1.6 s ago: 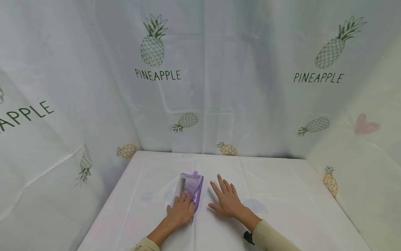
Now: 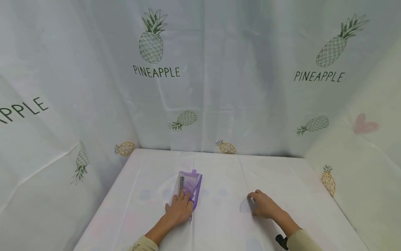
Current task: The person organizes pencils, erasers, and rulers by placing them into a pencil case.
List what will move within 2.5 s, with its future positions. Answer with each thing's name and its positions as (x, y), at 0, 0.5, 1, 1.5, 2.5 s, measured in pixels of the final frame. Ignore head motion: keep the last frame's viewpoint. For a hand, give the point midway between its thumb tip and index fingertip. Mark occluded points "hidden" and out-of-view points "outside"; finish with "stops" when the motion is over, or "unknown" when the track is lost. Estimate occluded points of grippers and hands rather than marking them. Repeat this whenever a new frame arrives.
clear plastic protractor: (249, 206) (249, 205) (248, 202) (241, 197) (201, 195)
right hand: (253, 210) (253, 210) (253, 208) (246, 194) (206, 191)

